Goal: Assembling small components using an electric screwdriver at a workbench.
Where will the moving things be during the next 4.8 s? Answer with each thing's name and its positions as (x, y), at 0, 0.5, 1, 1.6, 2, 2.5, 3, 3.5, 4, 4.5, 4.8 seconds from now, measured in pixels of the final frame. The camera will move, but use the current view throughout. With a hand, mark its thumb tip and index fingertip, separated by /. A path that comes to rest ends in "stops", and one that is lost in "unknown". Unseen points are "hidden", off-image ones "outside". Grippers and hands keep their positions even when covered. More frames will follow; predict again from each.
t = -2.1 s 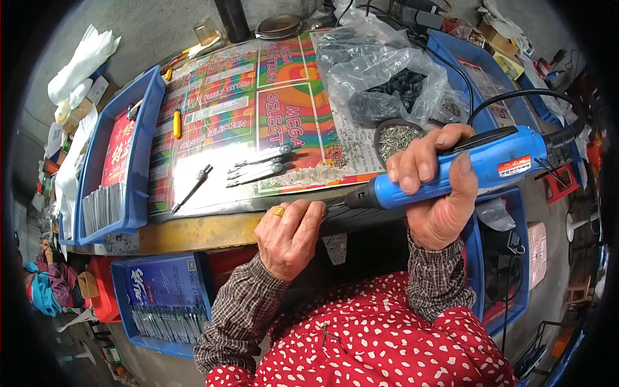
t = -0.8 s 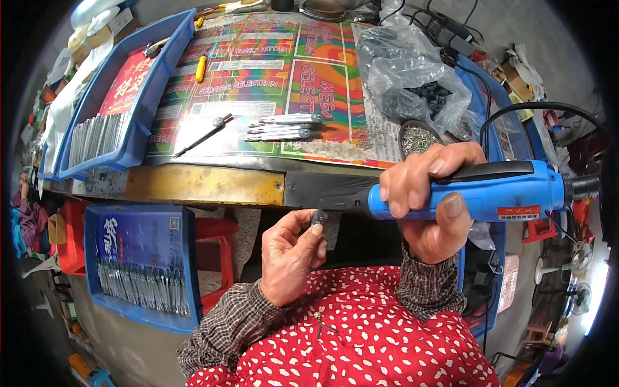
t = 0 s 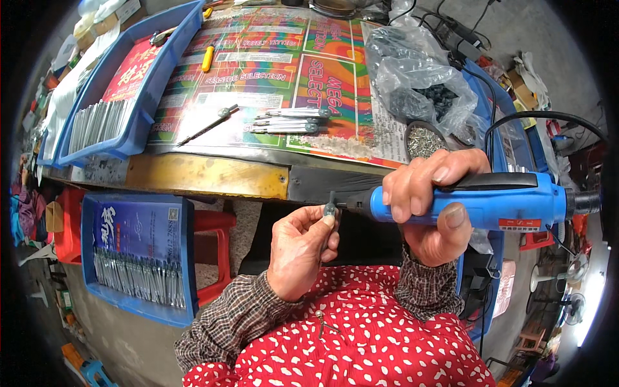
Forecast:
blue electric screwdriver: (469, 202) (464, 204) (459, 202) (453, 184) (459, 192) (447, 191) (444, 181) (457, 195) (485, 187) (488, 179) (490, 177)
slim metal part with dark plastic head: (329, 216) (332, 211) (334, 209) (334, 207) (335, 208) (334, 208) (334, 207) (333, 213) (238, 161) (220, 118) (206, 126)
left hand: (332, 217)/(335, 214) (335, 213)/(334, 215) (336, 212)/(334, 213) (338, 211)/(336, 215) (338, 211)/(336, 215) (337, 211)/(337, 215) (339, 210)/(338, 215) (336, 219)/(339, 216) (241, 162)/(239, 155) (221, 118)/(223, 110) (301, 117)/(308, 105)
right hand: (460, 212)/(445, 168) (456, 217)/(442, 168) (447, 214)/(436, 168) (382, 188)/(397, 152) (396, 207)/(403, 155) (382, 214)/(389, 160) (372, 195)/(387, 149) (424, 210)/(416, 163) (457, 194)/(458, 158) (456, 173)/(456, 152) (462, 171)/(457, 150)

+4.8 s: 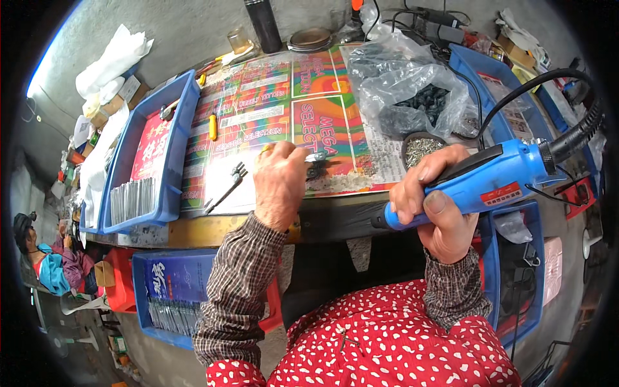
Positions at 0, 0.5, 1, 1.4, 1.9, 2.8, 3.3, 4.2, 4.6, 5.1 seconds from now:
blue electric screwdriver: (466, 185) (476, 178) (468, 163) (458, 157) (460, 152) (469, 151) (469, 152) (471, 156) stops
slim metal part with dark plastic head: hidden (313, 152) (304, 161) (324, 184) (337, 186) (358, 189) stops
left hand: (303, 164)/(305, 152) (312, 154)/(310, 144) (314, 163)/(310, 147) (331, 185)/(330, 170) (353, 197)/(357, 188) (354, 193)/(362, 174) (355, 194)/(363, 177) (356, 195)/(358, 184) stops
right hand: (426, 192)/(429, 166) (443, 176)/(445, 157) (437, 151)/(445, 137) (428, 141)/(433, 131) (432, 135)/(441, 125) (449, 134)/(451, 123) (451, 135)/(452, 124) (463, 140)/(460, 125) (465, 141)/(459, 127) (470, 142)/(463, 128)

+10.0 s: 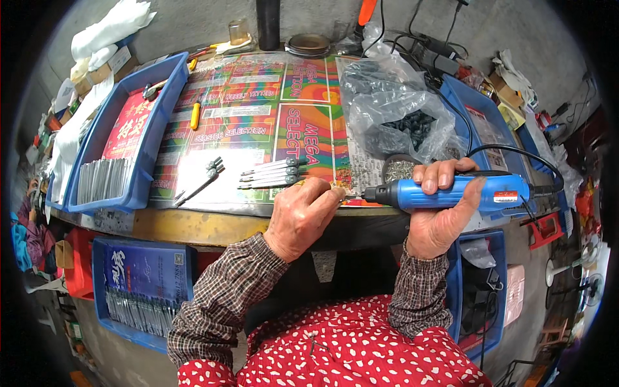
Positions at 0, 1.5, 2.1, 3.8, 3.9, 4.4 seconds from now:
blue electric screwdriver: hidden (461, 194) (460, 195) (428, 238) (426, 239) (416, 249)
slim metal part with dark plastic head: (343, 198) hidden hidden (310, 260) (310, 260) (319, 253)
left hand: (333, 201)/(340, 191) (326, 209)/(338, 198) (331, 206)/(338, 195) (311, 263)/(314, 254) (312, 263)/(315, 255) (322, 255)/(322, 257)

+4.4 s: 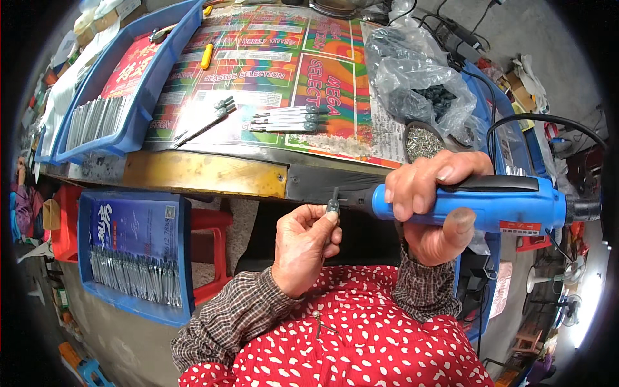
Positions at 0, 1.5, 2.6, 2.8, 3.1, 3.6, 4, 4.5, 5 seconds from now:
blue electric screwdriver: (467, 204) (456, 187) (450, 191) (449, 186) (448, 181) (427, 161) (429, 167) (450, 184) (477, 190)
slim metal part with dark plastic head: (332, 211) (334, 208) (334, 208) (334, 208) (334, 207) (333, 209) (332, 209) (336, 209) (290, 194)
left hand: (335, 213)/(335, 215) (338, 210)/(342, 218) (338, 209)/(341, 217) (338, 208)/(341, 216) (339, 208)/(342, 217) (339, 207)/(340, 216) (338, 207)/(339, 216) (336, 209)/(337, 216) (288, 197)/(289, 187)
right hand: (462, 222)/(454, 164) (391, 184)/(403, 154) (386, 211)/(397, 156) (366, 201)/(388, 152) (366, 198)/(385, 146) (324, 189)/(352, 150) (323, 193)/(354, 151) (363, 200)/(389, 158) (419, 200)/(434, 161)

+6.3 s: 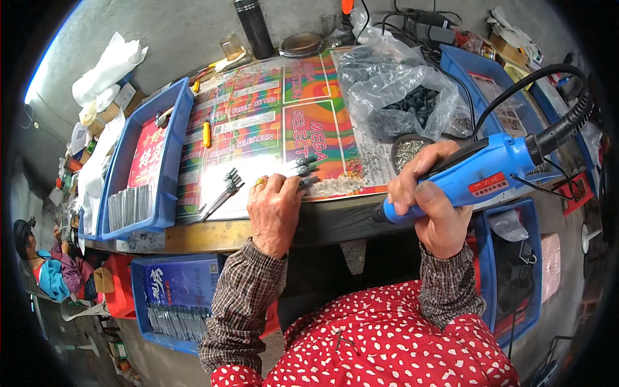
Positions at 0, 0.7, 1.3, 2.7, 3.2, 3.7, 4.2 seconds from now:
blue electric screwdriver: (457, 181) (441, 171) (439, 167) (443, 177) (449, 178) stops
slim metal part with dark plastic head: (301, 184) (295, 184) (313, 205) (344, 208) stops
left hand: (299, 192)/(296, 180) (301, 187)/(298, 173) (316, 208)/(318, 193) (330, 220)/(338, 204) stops
right hand: (410, 184)/(423, 160) (401, 162)/(416, 144) (410, 156)/(420, 141) (451, 171)/(432, 147) (467, 171)/(442, 147) (466, 169)/(443, 146) (471, 167)/(445, 145)

